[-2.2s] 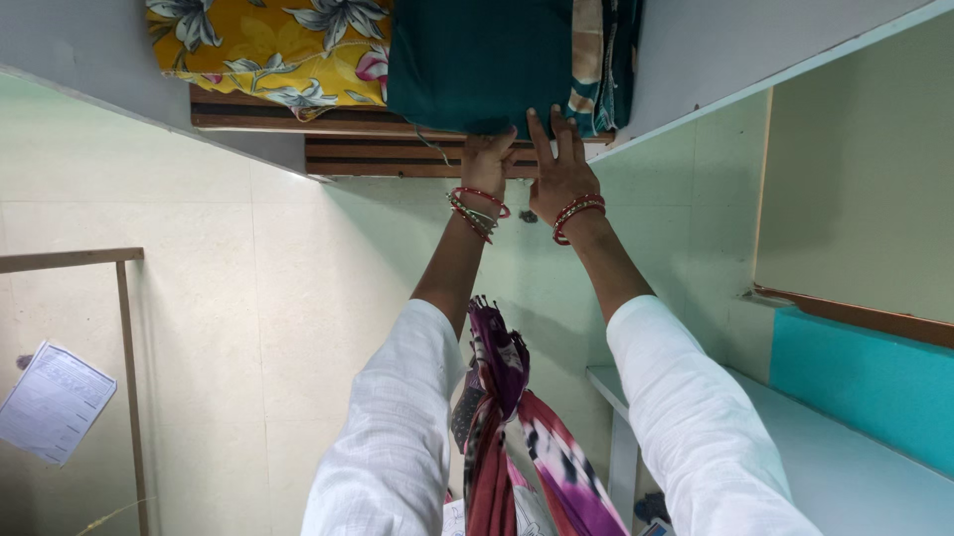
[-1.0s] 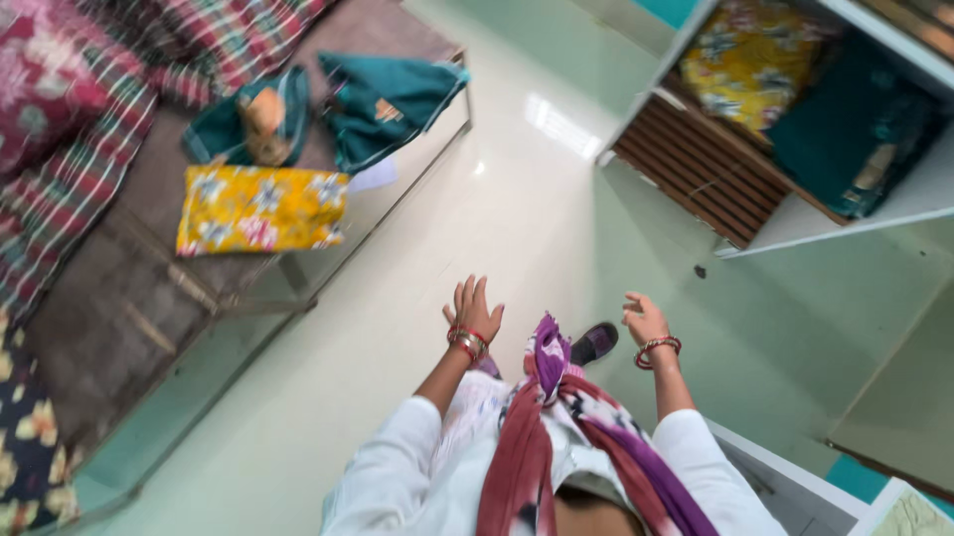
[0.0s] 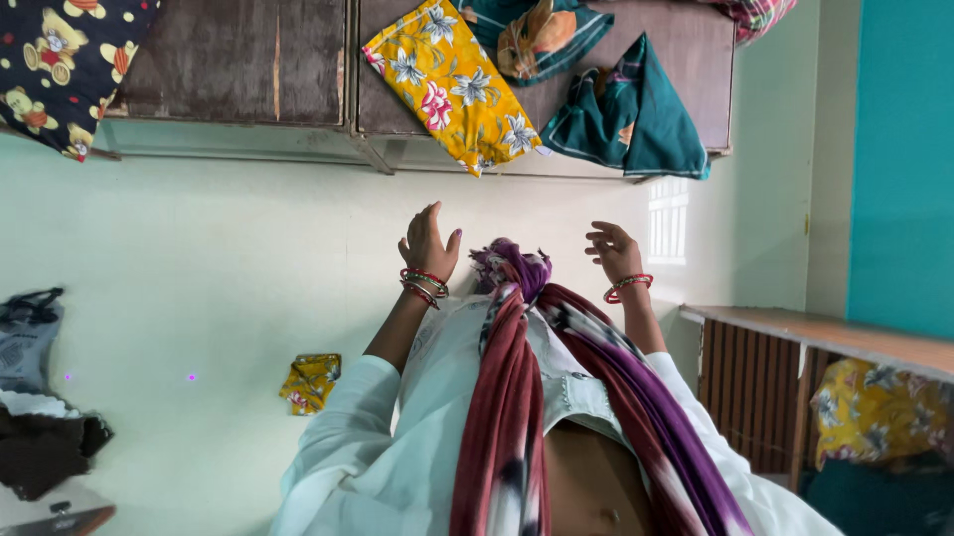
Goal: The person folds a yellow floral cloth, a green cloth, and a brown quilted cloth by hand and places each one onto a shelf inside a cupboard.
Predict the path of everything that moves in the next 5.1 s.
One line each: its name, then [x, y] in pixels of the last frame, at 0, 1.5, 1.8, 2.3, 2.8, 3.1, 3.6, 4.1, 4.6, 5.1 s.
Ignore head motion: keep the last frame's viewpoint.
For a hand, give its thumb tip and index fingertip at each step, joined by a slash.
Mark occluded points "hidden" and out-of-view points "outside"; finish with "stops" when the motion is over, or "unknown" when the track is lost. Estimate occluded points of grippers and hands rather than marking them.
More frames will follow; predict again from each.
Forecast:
yellow floral cloth: [452, 86] [452, 86] [452, 86] [442, 104] [429, 58] [437, 16] outside outside outside outside
left hand: [459, 230]/[436, 197] [406, 106]/[387, 68] [472, 94]/[454, 55] [486, 104]/[468, 70] [480, 89]/[448, 50] [430, 7]/outside outside outside outside outside
right hand: [598, 240]/[594, 225] [498, 137]/[492, 122] [522, 142]/[517, 129] [523, 150]/[517, 138] [471, 75]/[459, 62] outside outside outside outside outside

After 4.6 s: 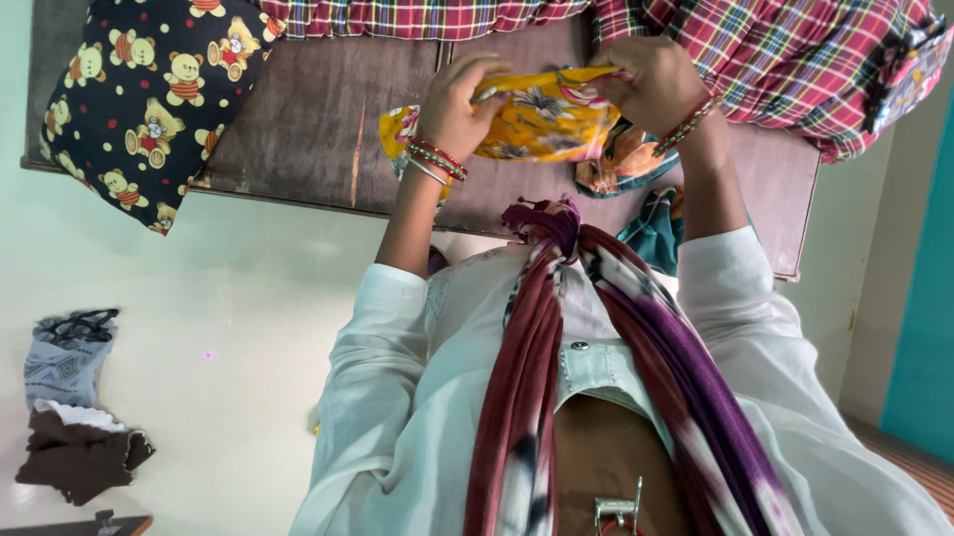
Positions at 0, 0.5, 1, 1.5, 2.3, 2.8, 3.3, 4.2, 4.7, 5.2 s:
yellow floral cloth: [534, 119] [568, 146] [532, 91] [511, 147] [470, 137] [469, 178] [478, 178] [480, 202] [472, 213] [495, 182]
left hand: [496, 95]/[503, 64] [508, 72]/[515, 71] [418, 50]/[415, 32] [405, 95]/[400, 99] [409, 213]/[408, 207] [402, 231]/[399, 233] unknown
right hand: [601, 87]/[600, 67] [595, 142]/[601, 118] [669, 60]/[654, 44] [615, 69]/[613, 61] [544, 208]/[546, 211] [529, 230]/[535, 229] [531, 157]/[535, 140] [537, 217]/[548, 191] [492, 220]/[484, 189] [477, 200]/[474, 170]

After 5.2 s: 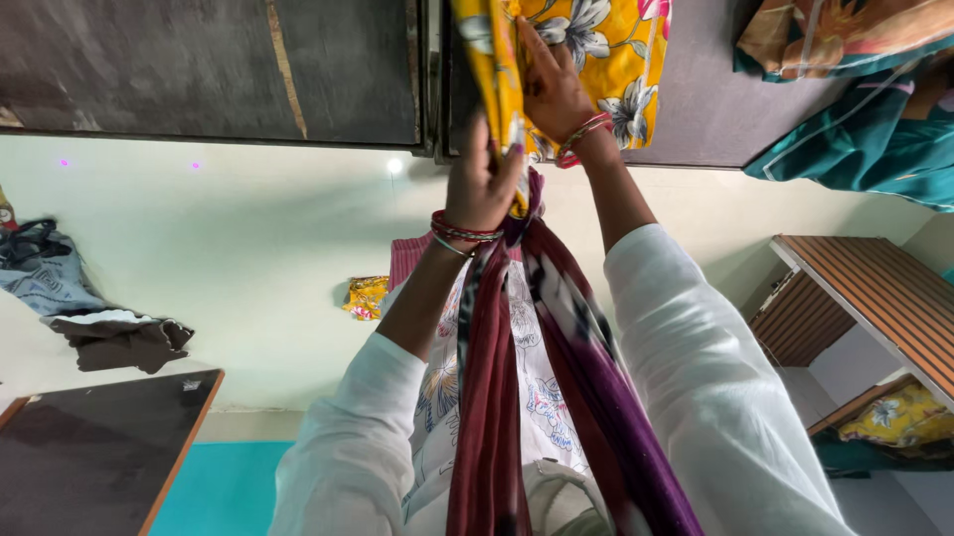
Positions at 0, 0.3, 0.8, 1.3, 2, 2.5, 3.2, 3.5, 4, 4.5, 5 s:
yellow floral cloth: [574, 67] [580, 69] [568, 69] [678, 149] [652, 330] [679, 420] [615, 461] [617, 467] [682, 461] [728, 410] [764, 379]
left hand: [517, 149]/[498, 104] [624, 170]/[621, 100] [553, 153]/[510, 125] [673, 235]/[674, 196] [671, 401]/[682, 372] [667, 504]/[687, 475] [625, 517]/[642, 486] [621, 514]/[637, 482] [674, 504]/[705, 489] [721, 444]/[754, 433] [761, 403]/[793, 398]
right hand: [531, 95]/[527, 31] [647, 114]/[646, 75] [642, 124]/[684, 73] [783, 247]/[771, 210] [667, 448]/[692, 414] outside/[705, 534] outside/[622, 532] outside/[630, 534] outside/[696, 533] [723, 471]/[738, 466] [758, 432]/[773, 431]

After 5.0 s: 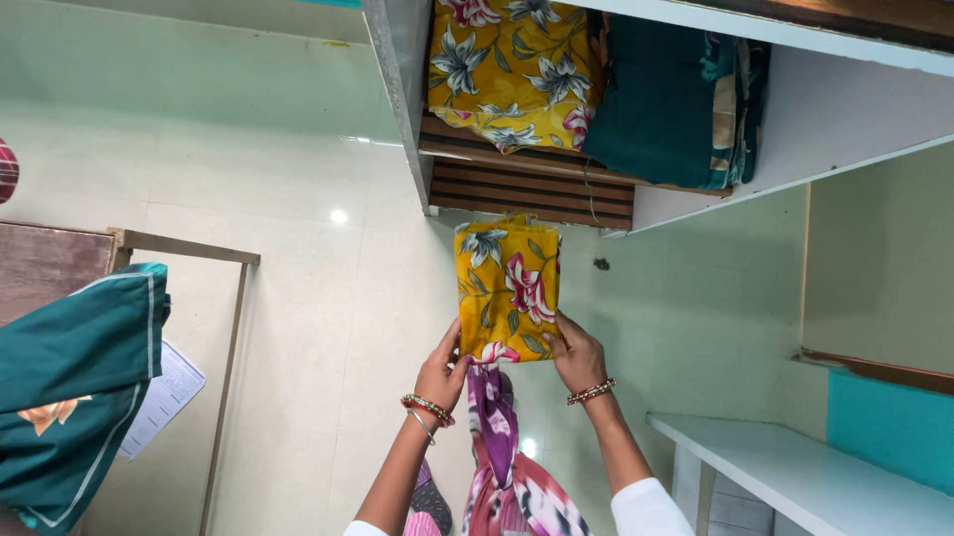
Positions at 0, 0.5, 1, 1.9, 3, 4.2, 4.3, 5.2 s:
yellow floral cloth: [508, 290] [534, 187] [521, 106] [571, 60] stops
green cloth with orange flower: [72, 387] [72, 387] [72, 387] [72, 387] [72, 387] [62, 392] [67, 392] outside
left hand: [469, 360]/[458, 316] [474, 256]/[470, 211] [477, 127]/[455, 70] [455, 470]/[421, 449] outside outside outside outside
right hand: [551, 337]/[553, 309] [566, 230]/[573, 198] [566, 107]/[576, 69] [464, 452]/[440, 419] outside outside outside outside

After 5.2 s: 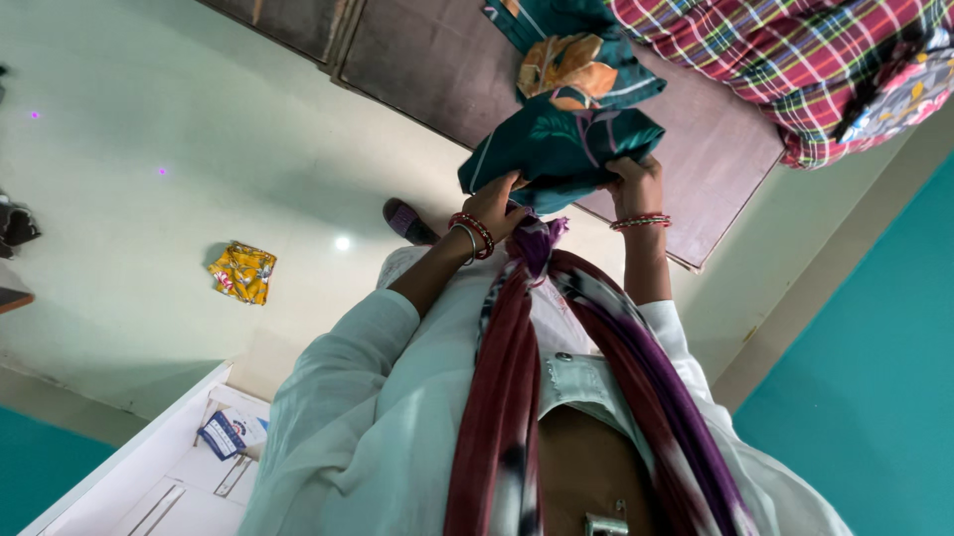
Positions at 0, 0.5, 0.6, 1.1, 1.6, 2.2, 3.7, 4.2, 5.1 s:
green cloth with orange flower: [559, 149] [395, 103] [369, 87] [201, 185] [218, 270] [327, 292] [239, 482] [214, 496] [108, 439]
left hand: [528, 208]/[515, 166] [357, 165]/[349, 150] [320, 172]/[327, 157] [116, 275]/[117, 275] [240, 274]/[201, 265] [296, 378]/[285, 376] outside outside outside
right hand: [614, 161]/[612, 161] [404, 156]/[403, 155] [350, 163]/[351, 164] [232, 181]/[216, 166] [247, 260]/[190, 253] [282, 297]/[274, 296] outside/[215, 525] outside [89, 457]/[40, 453]

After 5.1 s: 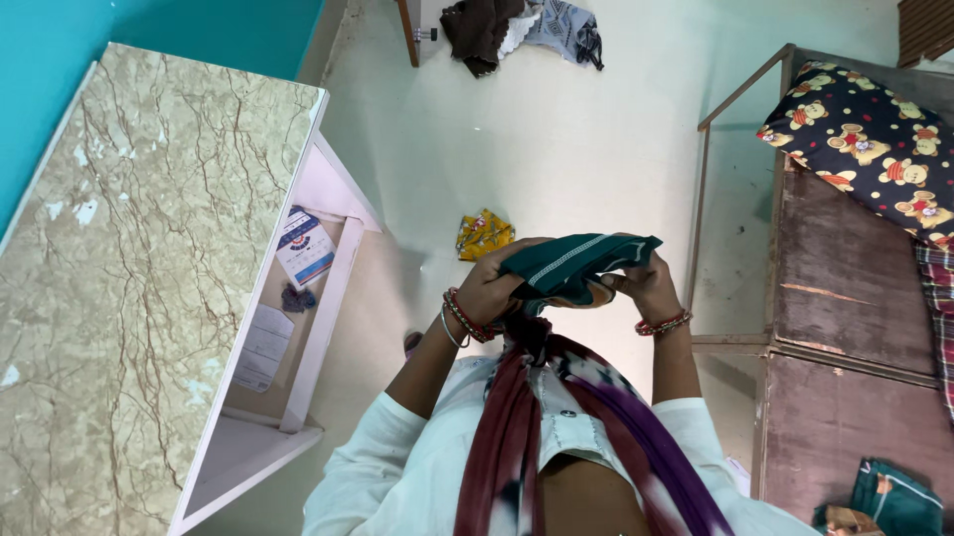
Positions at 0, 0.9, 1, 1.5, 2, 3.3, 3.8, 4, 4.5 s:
green cloth with orange flower: [578, 268] [554, 183] [579, 191] [481, 264] [476, 249] hidden [213, 251] [190, 250] [121, 246]
left hand: [526, 273]/[552, 247] [492, 251]/[497, 250] [481, 235]/[489, 234] [446, 234]/[453, 235] [468, 312]/[469, 313] unknown
right hand: [603, 275]/[610, 238] [609, 164]/[619, 155] [631, 155]/[649, 136] [532, 255]/[527, 247] [525, 296]/[523, 285] unknown

